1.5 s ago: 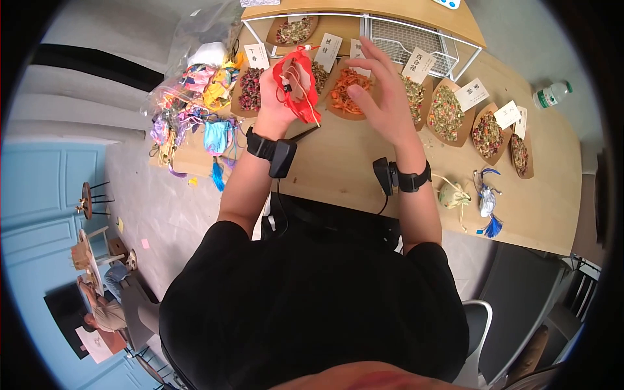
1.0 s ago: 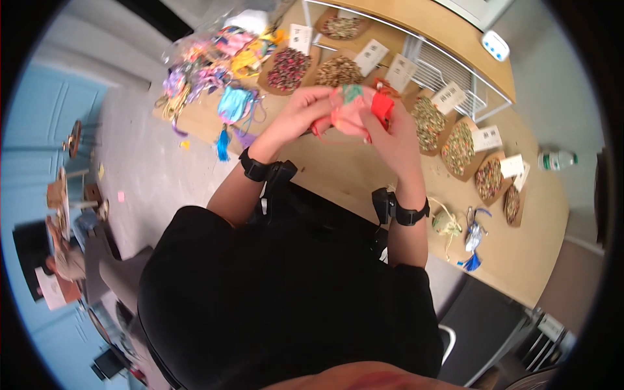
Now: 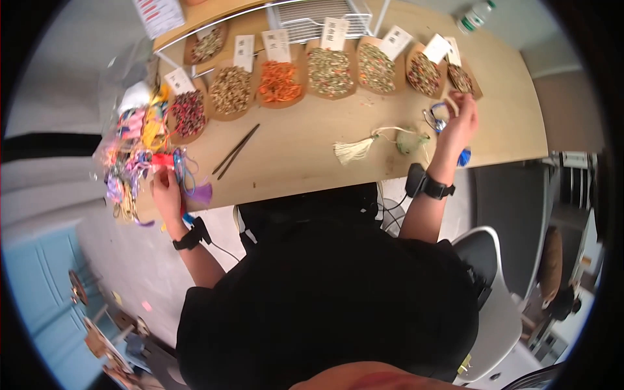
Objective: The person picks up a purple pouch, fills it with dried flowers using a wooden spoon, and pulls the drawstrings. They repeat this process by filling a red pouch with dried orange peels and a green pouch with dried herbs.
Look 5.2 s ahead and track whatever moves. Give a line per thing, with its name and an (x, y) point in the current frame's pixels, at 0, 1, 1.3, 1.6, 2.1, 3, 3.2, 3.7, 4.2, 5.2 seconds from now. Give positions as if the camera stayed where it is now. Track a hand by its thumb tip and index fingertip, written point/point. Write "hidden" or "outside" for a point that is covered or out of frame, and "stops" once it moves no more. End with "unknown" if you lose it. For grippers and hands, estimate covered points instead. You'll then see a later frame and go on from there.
blue and white patterned pouch: (441, 126) (442, 127) (432, 113) (337, 135) (314, 145) (306, 156) (310, 153) (303, 154) (302, 155) (301, 147)
left hand: (167, 169)/(162, 168) (174, 157)/(175, 154) (225, 144)/(225, 135) (303, 136)/(298, 124) (304, 151)/(302, 152) (292, 157)/(290, 160) (296, 156)/(292, 161) (301, 153)/(298, 157) (298, 156)/(293, 160) (294, 154)/(287, 159)
right hand: (468, 97)/(455, 96) (441, 133)/(447, 123) (431, 124)/(430, 104) (347, 142)/(336, 119) (323, 155)/(307, 131) (320, 138)/(321, 141) (322, 135)/(324, 137) (313, 153)/(317, 144) (312, 150)/(314, 147) (319, 146)/(321, 141)

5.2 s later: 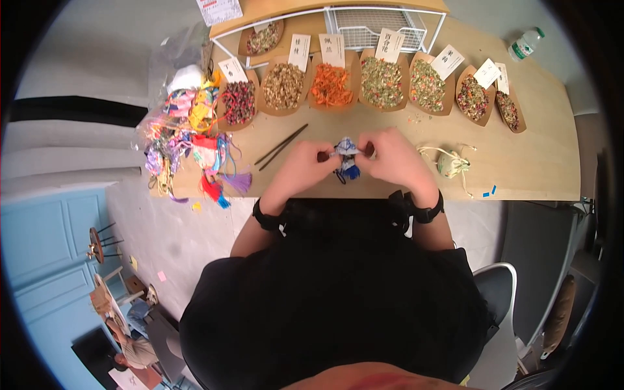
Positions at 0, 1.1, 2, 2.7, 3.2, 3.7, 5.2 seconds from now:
blue and white patterned pouch: (346, 154) (350, 151) (342, 143) (353, 125) (374, 68) (386, 64) (391, 66)
left hand: (337, 160)/(330, 163) (345, 161)/(341, 164) (312, 130)/(339, 142) (334, 119)/(350, 131) (383, 71)/(370, 70) (397, 67)/(381, 59) (399, 66)/(384, 62)
right hand: (363, 156)/(365, 152) (363, 138)/(372, 142) (355, 131)/(355, 145) (372, 110)/(362, 122) (426, 63)/(416, 67) (432, 71)/(424, 71) (430, 71)/(423, 73)

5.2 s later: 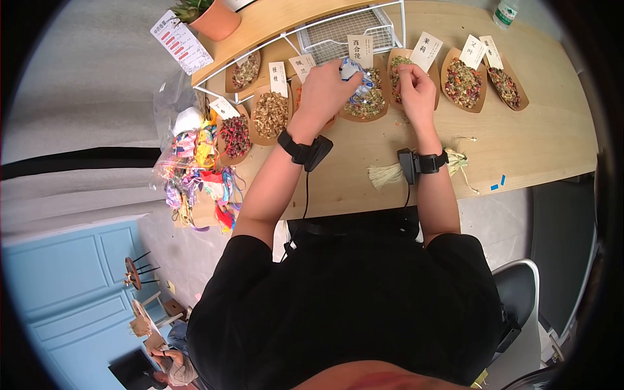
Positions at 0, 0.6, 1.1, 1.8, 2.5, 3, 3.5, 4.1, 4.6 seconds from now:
left hand: (361, 75)/(349, 74) (363, 70)/(347, 71) (361, 65)/(347, 68) (364, 65)/(351, 65) (360, 58)/(347, 60) (357, 56)/(345, 57) (354, 56)/(343, 69) (363, 61)/(352, 69) (364, 62)/(350, 69)
right hand: (401, 69)/(395, 72) (401, 69)/(395, 73) (401, 69)/(395, 73) (395, 71)/(392, 74) (385, 74)/(385, 80) (380, 72)/(378, 92) (378, 75)/(376, 90) stops

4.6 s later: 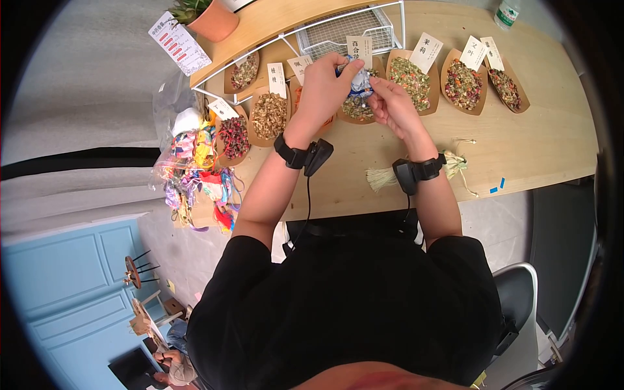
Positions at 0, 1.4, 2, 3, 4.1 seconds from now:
right hand: (373, 78)/(373, 91) (375, 77)/(373, 90) (376, 77)/(374, 91) (377, 76)/(373, 88) (386, 72)/(375, 80)

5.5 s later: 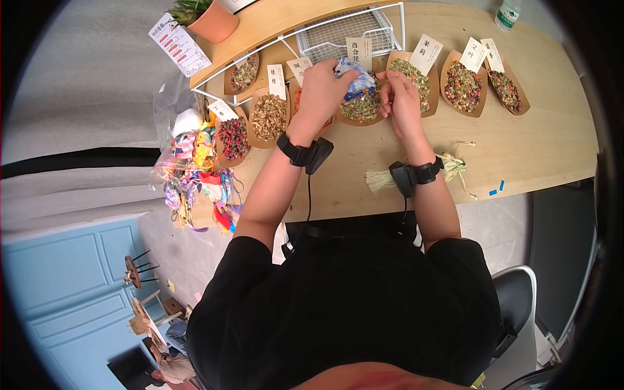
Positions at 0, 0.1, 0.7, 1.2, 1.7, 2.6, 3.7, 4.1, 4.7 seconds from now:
blue and white patterned pouch: (356, 79) (352, 77) (353, 74) (355, 75) (357, 75) (347, 68) (265, 185) (237, 200) (206, 185)
left hand: (355, 71)/(344, 72) (355, 72)/(343, 73) (354, 71)/(342, 71) (354, 70)/(344, 69) (357, 67)/(346, 70) (344, 67)/(342, 64) (258, 181)/(270, 182) (228, 200)/(235, 193) (205, 186)/(188, 186)
right hand: (390, 74)/(380, 78) (390, 74)/(380, 78) (390, 74)/(379, 79) (389, 74)/(379, 78) (389, 74)/(378, 78) (389, 74)/(378, 78) (274, 166)/(276, 163) (270, 176)/(272, 175) (440, 106)/(437, 107)

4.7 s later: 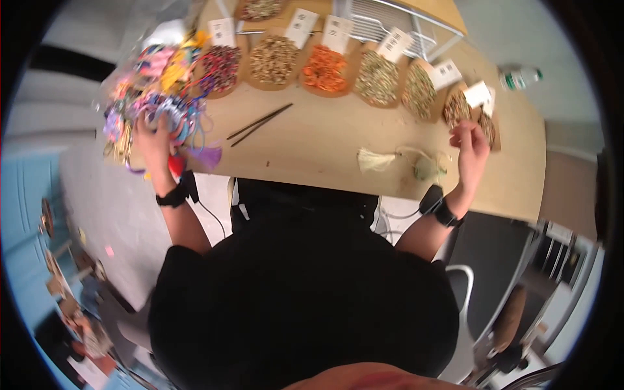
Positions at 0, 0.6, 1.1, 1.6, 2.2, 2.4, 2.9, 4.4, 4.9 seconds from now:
pale green tasseled pouch: (427, 168) (426, 169) (346, 149) (330, 148) (330, 138) (330, 139) (331, 138) (323, 134) (326, 132)
left hand: (165, 115)/(143, 111) (214, 105)/(218, 94) (351, 161)/(350, 144) (327, 149)/(331, 138) (315, 135)/(311, 120) (334, 146)/(323, 146) (316, 129)/(306, 131) (321, 140)/(313, 140) (326, 142)/(316, 144)
right hand: (461, 125)/(456, 124) (430, 163)/(439, 158) (369, 148)/(373, 125) (361, 147)/(355, 143) (352, 141)/(350, 142) (343, 141)/(342, 141) (349, 139)/(348, 140) (336, 140)/(340, 125) (347, 144)/(350, 142)

